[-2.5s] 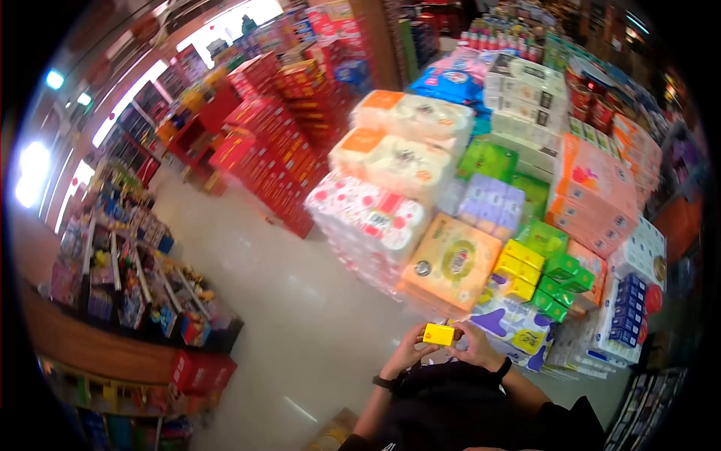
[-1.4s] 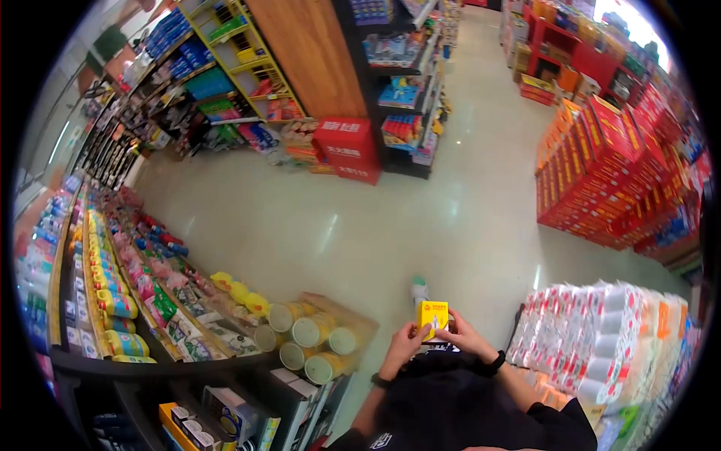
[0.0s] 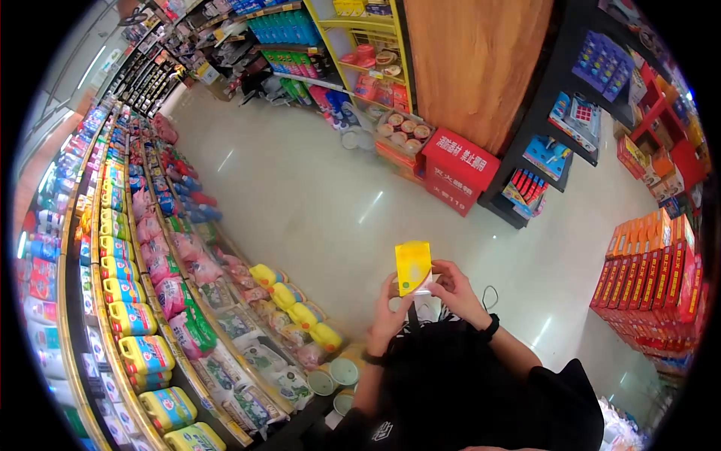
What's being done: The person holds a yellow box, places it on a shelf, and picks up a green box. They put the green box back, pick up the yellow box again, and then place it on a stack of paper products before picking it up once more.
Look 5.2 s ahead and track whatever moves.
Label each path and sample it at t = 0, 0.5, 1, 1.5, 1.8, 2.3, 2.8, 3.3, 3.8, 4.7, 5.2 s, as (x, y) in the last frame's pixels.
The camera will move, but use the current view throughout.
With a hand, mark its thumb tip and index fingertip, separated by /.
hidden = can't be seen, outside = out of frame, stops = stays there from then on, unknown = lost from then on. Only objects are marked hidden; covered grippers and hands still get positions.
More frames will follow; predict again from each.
small yellow box: (413, 267) (370, 221) (326, 157) (320, 126) (302, 99) (306, 49) (328, 9) (339, 9) stops
left hand: (412, 292)/(396, 270) (367, 240)/(352, 223) (329, 172)/(319, 161) (316, 136)/(312, 127) (295, 109)/(293, 99) (303, 69)/(301, 60) (325, 25)/(322, 16) (332, 10)/(336, 12) (332, 12)/(336, 10) (298, 100)/(305, 101) (303, 140)/(308, 145)
right hand: (429, 285)/(431, 261) (379, 230)/(381, 210) (335, 162)/(338, 140) (319, 128)/(327, 115) (297, 101)/(305, 89) (306, 52)/(311, 41) (328, 11)/(333, 0) (336, 10)/(341, 6) (341, 17)/(348, 11) (297, 102)/(301, 96) (300, 148)/(305, 144)

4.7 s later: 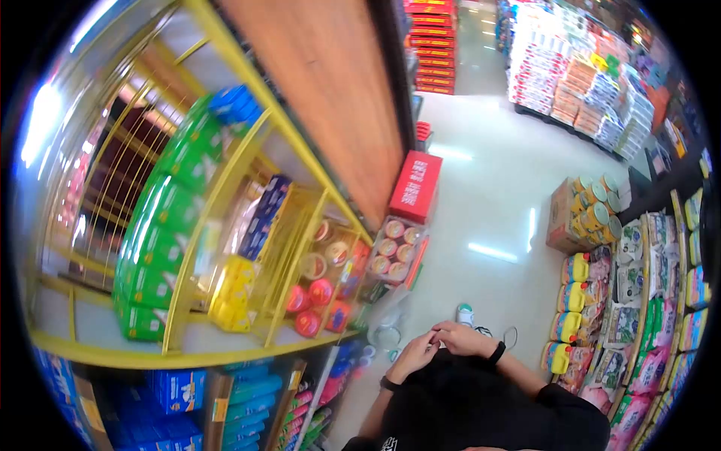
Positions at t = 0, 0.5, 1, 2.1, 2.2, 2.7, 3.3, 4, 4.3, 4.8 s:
left hand: (438, 342)/(437, 332) (514, 280)/(515, 274) (531, 255)/(532, 251) (548, 155)/(551, 151) (553, 146)/(556, 141) (573, 125)/(579, 125) (576, 113)/(581, 115) (589, 96)/(592, 98) (598, 93)/(602, 95) (605, 93)/(606, 93)
right hand: (445, 340)/(434, 338) (521, 283)/(515, 279) (536, 258)/(530, 249) (549, 154)/(546, 152) (553, 148)/(551, 146) (576, 130)/(572, 127) (580, 112)/(577, 111) (587, 99)/(586, 98) (597, 97)/(596, 97) (603, 97)/(601, 97)

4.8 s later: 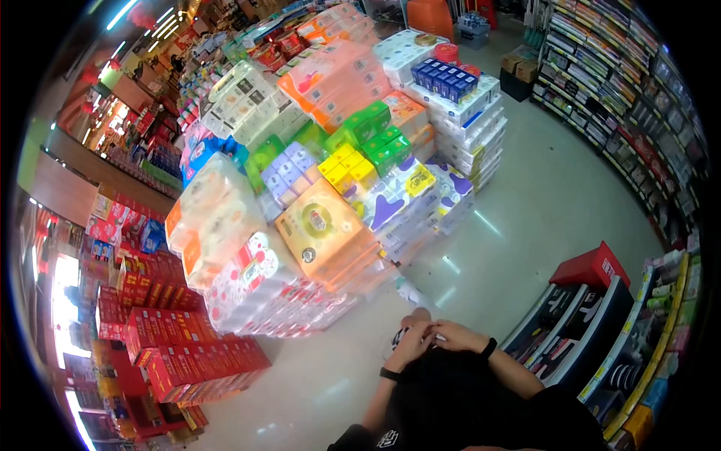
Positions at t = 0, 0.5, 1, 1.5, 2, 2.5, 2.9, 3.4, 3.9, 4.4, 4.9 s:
small yellow box: (364, 174) (364, 174) (366, 175) (367, 181) (379, 206) (392, 218) (371, 269) (375, 382) (384, 437) outside outside
left hand: (433, 331)/(434, 320) (394, 236)/(383, 223) (379, 190)/(358, 187) (380, 187)/(356, 189) (393, 200)/(367, 214) (399, 216)/(375, 227) (374, 276)/(353, 282) (381, 394)/(363, 401) (389, 448)/outside outside outside
right hand: (433, 340)/(428, 331) (405, 236)/(400, 216) (378, 193)/(366, 171) (377, 186)/(365, 163) (385, 201)/(367, 187) (397, 220)/(383, 212) (377, 272)/(356, 263) (373, 385)/(345, 381) (376, 443)/(356, 445) outside outside

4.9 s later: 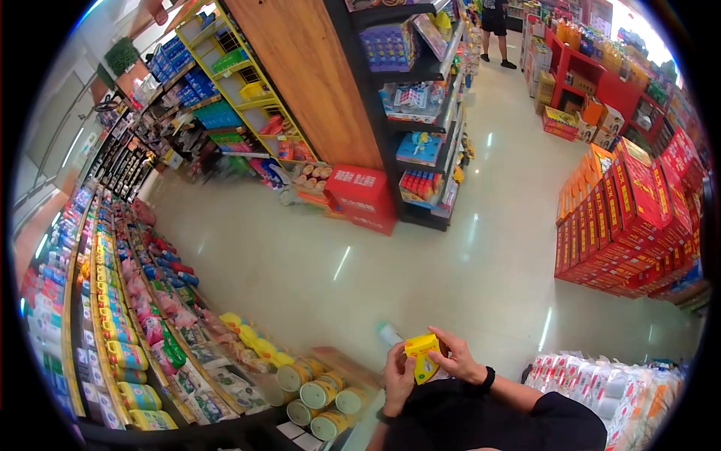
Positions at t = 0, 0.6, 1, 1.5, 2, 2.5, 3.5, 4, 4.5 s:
small yellow box: (422, 355) (341, 279) (304, 260) (271, 207) (257, 181) (224, 169) (231, 83) (250, 90) (256, 93)
left hand: (412, 354)/(404, 340) (331, 283)/(319, 266) (301, 263)/(283, 249) (267, 206)/(255, 200) (256, 185)/(246, 178) (222, 176)/(217, 162) (225, 95)/(225, 85) (244, 101)/(247, 90) (251, 100)/(253, 93)
right hand: (430, 351)/(430, 325) (337, 271)/(337, 254) (299, 247)/(299, 233) (268, 195)/(268, 186) (250, 168)/(251, 161) (217, 159)/(220, 149) (221, 81)/(225, 71) (245, 91)/(250, 82) (255, 94)/(256, 86)

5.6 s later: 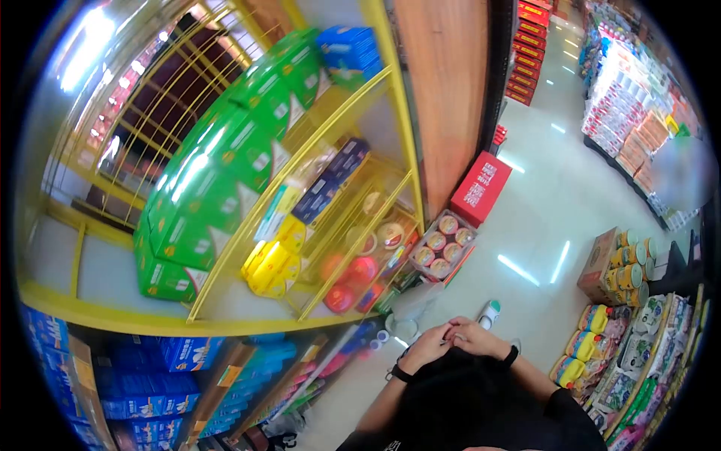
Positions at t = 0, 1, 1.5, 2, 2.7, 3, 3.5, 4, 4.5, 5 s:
left hand: (452, 335)/(451, 324) (567, 271)/(562, 272) (613, 215)/(614, 211) (618, 201)/(620, 198) (638, 164)/(637, 161) (644, 160)/(643, 158) (655, 153)/(655, 154) (657, 143)/(657, 144) (668, 148)/(667, 149) (673, 144)/(673, 141)
right hand: (453, 338)/(448, 336) (563, 278)/(558, 273) (613, 222)/(612, 209) (620, 202)/(617, 193) (640, 167)/(639, 166) (644, 165)/(642, 166) (654, 156)/(653, 158) (661, 146)/(661, 147) (672, 157)/(672, 159) (677, 151)/(676, 151)

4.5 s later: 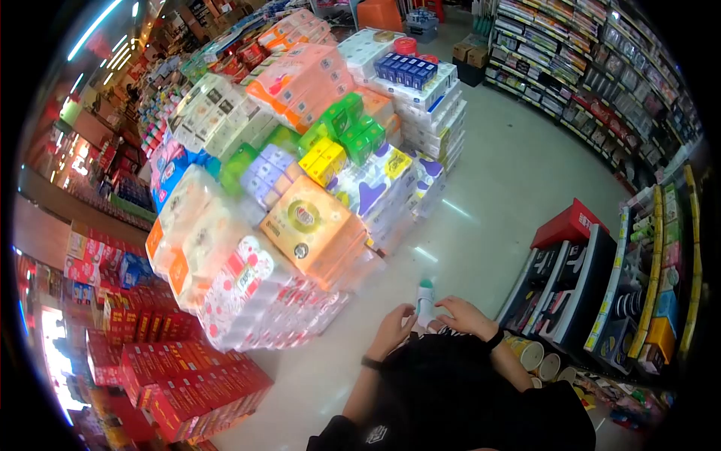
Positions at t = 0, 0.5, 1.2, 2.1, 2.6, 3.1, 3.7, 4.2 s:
small yellow box: (322, 169) (322, 169) (322, 169) (364, 194) (392, 194) (377, 223) (376, 369) (394, 438)
left hand: (415, 314)/(412, 308) (387, 238)/(375, 222) (337, 179)/(308, 170) (368, 199)/(352, 198) (401, 193)/(379, 203) (396, 219)/(370, 233) (394, 372)/(375, 383) (409, 438)/(396, 446)
right hand: (439, 315)/(438, 303) (416, 253)/(409, 241) (352, 193)/(341, 172) (380, 193)/(357, 176) (404, 193)/(386, 196) (392, 219)/(371, 222) (391, 365)/(368, 367) (401, 429)/(382, 441)

